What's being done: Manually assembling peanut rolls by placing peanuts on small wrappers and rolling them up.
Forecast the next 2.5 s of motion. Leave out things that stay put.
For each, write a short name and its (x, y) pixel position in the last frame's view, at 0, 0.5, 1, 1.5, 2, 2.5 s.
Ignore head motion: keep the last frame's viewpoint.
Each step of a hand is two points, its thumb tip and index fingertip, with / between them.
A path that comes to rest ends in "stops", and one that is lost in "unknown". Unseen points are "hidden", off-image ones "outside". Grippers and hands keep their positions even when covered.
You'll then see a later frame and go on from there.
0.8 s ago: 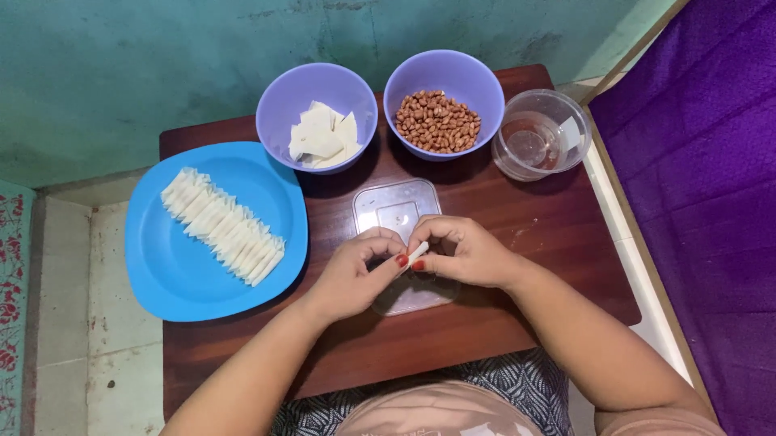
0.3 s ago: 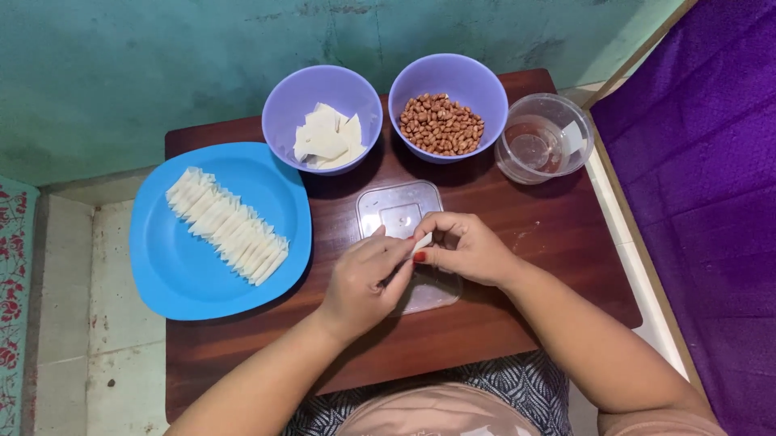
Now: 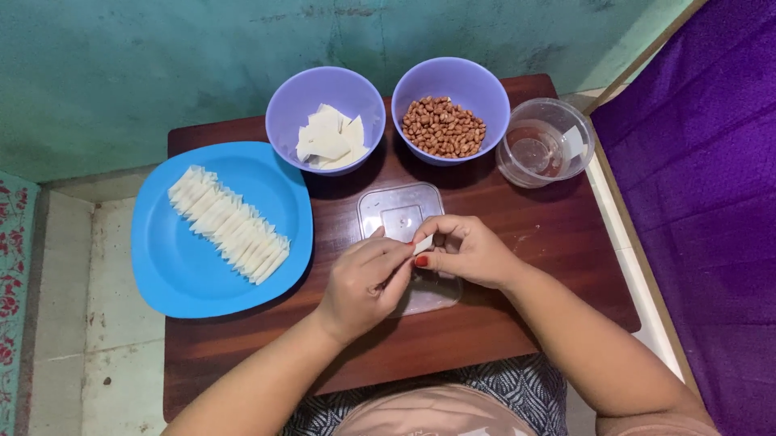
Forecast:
small white peanut roll: (421, 246) (303, 230) (193, 216) (222, 227) (239, 234) (244, 234)
left hand: (409, 257)/(417, 247) (371, 242)/(377, 234) (196, 219)/(193, 210) (205, 240)/(214, 235) (218, 249)/(226, 245) (223, 249)/(230, 248)
right hand: (419, 259)/(418, 246) (415, 261)/(412, 246) (411, 265)/(409, 255) (413, 268)/(411, 260) stops

